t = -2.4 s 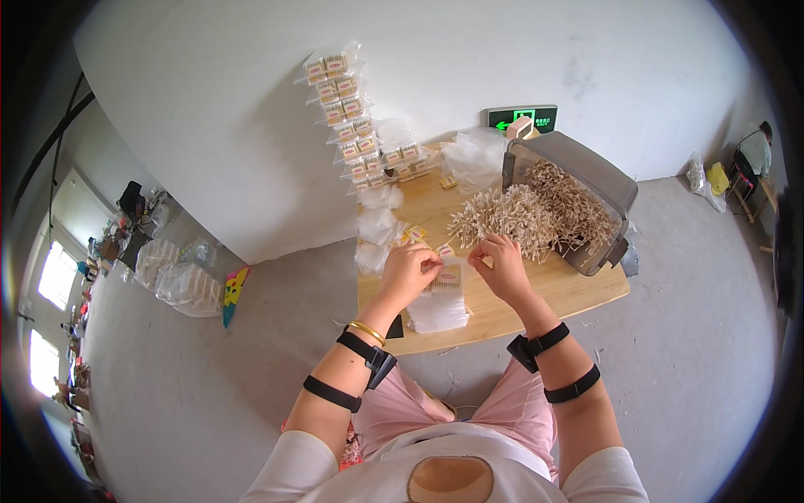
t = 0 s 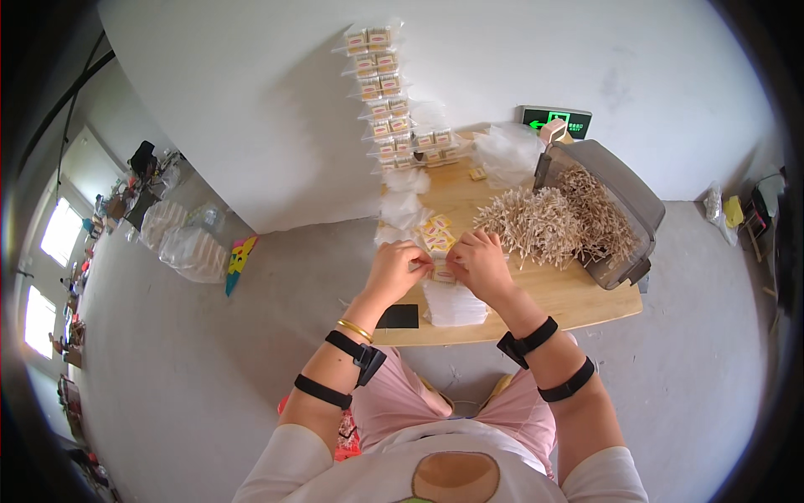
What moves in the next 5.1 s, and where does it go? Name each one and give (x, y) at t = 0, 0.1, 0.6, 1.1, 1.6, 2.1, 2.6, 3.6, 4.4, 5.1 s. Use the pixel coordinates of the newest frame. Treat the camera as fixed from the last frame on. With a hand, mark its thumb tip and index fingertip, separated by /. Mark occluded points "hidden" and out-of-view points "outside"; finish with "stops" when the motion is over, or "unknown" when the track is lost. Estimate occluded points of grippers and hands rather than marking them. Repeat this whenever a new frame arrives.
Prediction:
left hand: (428, 267)/(426, 263) (428, 267)/(427, 262) (433, 268)/(428, 266) (423, 268)/(418, 266) (419, 267)/(416, 267) (420, 268)/(416, 269) (418, 274)/(413, 272) (430, 269)/(422, 269) (430, 268)/(420, 282) (401, 290)/(404, 290)
right hand: (452, 265)/(454, 262) (452, 266)/(454, 263) (453, 269)/(455, 264) (450, 270)/(453, 262) (446, 270)/(449, 262) (446, 272)/(450, 263) (448, 269)/(449, 266) (489, 262)/(493, 258) (482, 267)/(484, 274) (513, 296)/(498, 299)

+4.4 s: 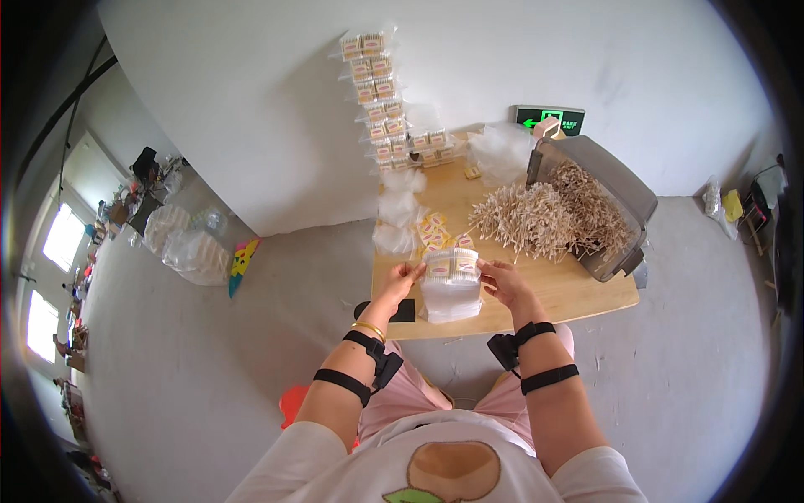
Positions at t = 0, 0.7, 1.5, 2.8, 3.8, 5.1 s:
large clear bag of cotton swab packs: (451, 284) (446, 275) (423, 287) (443, 304) (437, 303) (433, 306)
left hand: (426, 263)/(417, 276) (398, 284)/(401, 284) (379, 309)/(373, 308) (448, 302)/(426, 274) (437, 302)/(425, 275) (431, 310)/(417, 281)
right hand: (477, 261)/(480, 268) (509, 290)/(494, 294) (491, 283)/(490, 285) (461, 292)/(479, 264) (444, 304)/(452, 275) (429, 319)/(436, 289)

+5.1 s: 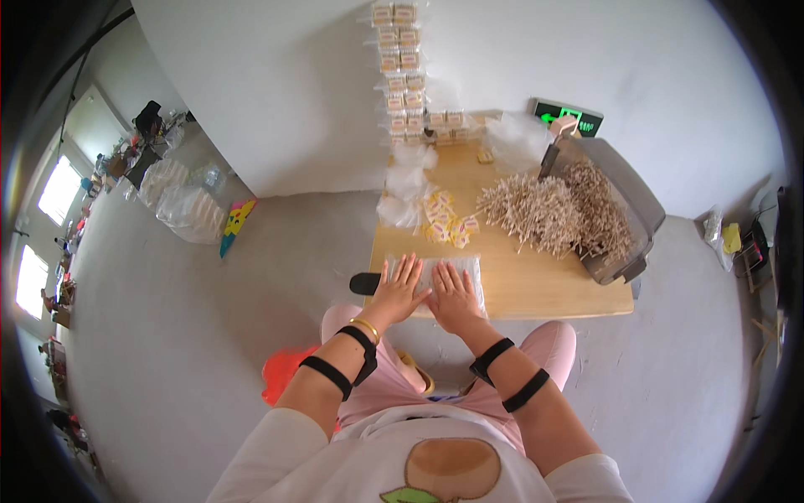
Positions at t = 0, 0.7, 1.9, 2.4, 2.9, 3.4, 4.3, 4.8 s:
large clear bag of cotton swab packs: (431, 285) (436, 285) (437, 287) (435, 288) (434, 286) (437, 284) (440, 290) (462, 280)
left hand: (429, 290)/(417, 259) (435, 279)/(425, 253) (424, 276)/(420, 260) (428, 286)/(424, 258) (433, 293)/(431, 266) (436, 303)/(430, 272) (394, 286)/(399, 299) (435, 276)/(428, 276)
right hand: (425, 299)/(436, 269) (440, 276)/(453, 248) (449, 275)/(455, 254) (450, 286)/(458, 259) (437, 297)/(438, 270) (439, 308)/(442, 274) (479, 288)/(477, 294) (502, 284)/(491, 285)

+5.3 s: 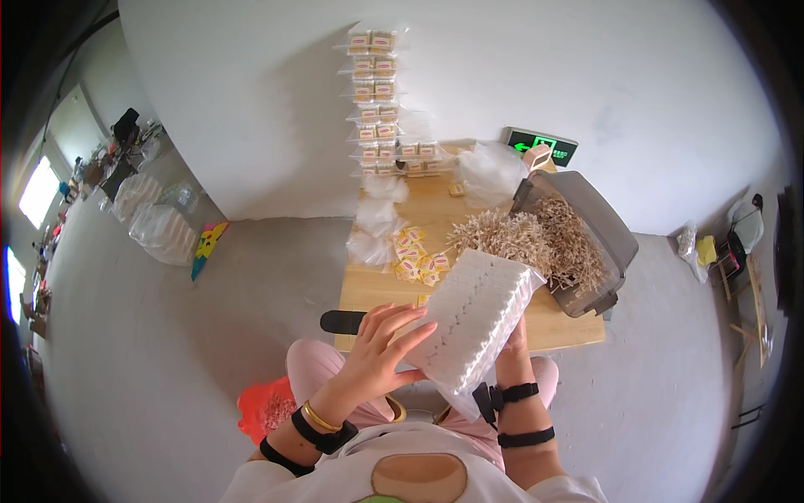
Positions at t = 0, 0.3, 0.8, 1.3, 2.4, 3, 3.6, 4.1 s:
large clear bag of cotton swab packs: (472, 321) (475, 327) (472, 329) (476, 331) (398, 303) (390, 226) (421, 142) (417, 132)
left hand: (421, 373)/(433, 326) (412, 379)/(429, 342) (415, 392)/(425, 346) (410, 384)/(424, 340) (362, 323)/(352, 295) (360, 237)/(366, 233) (409, 144)/(412, 146) (432, 150)/(437, 161)
right hand: (509, 292)/(483, 279) (522, 273)/(518, 273) (517, 273)/(509, 264) (521, 304)/(502, 271) (476, 299)/(469, 281) (491, 308)/(488, 303) (482, 323)/(484, 320) (481, 328)/(485, 321)

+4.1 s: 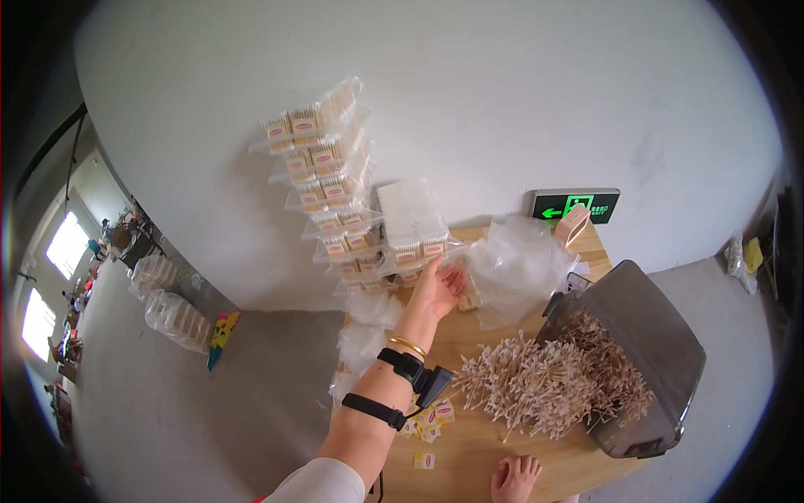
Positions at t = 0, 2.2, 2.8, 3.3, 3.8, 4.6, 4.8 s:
left hand: (434, 250)/(445, 259) outside outside (327, 498)/(325, 497) (344, 495)/(343, 494) (171, 496)/(170, 494) outside

